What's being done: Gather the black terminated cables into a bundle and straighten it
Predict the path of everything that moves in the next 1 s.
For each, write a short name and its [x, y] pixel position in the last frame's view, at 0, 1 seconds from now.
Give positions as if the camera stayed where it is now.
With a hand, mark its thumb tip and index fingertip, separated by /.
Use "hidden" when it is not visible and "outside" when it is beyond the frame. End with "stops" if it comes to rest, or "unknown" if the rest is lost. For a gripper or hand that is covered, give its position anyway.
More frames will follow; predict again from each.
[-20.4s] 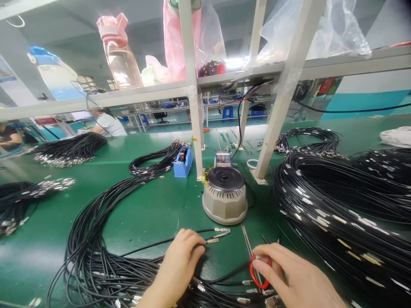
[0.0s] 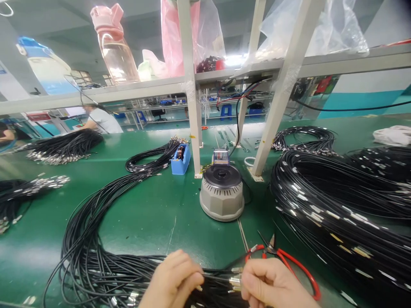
long bundle of black terminated cables: [98, 265] [119, 268]
left hand: [203, 276]/[202, 281] outside

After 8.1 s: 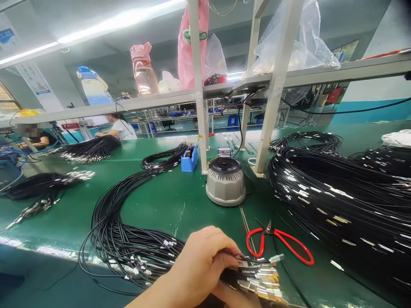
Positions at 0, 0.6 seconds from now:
long bundle of black terminated cables: [132, 246] [136, 266]
left hand: [228, 255]/[238, 255] [235, 306]/[236, 240]

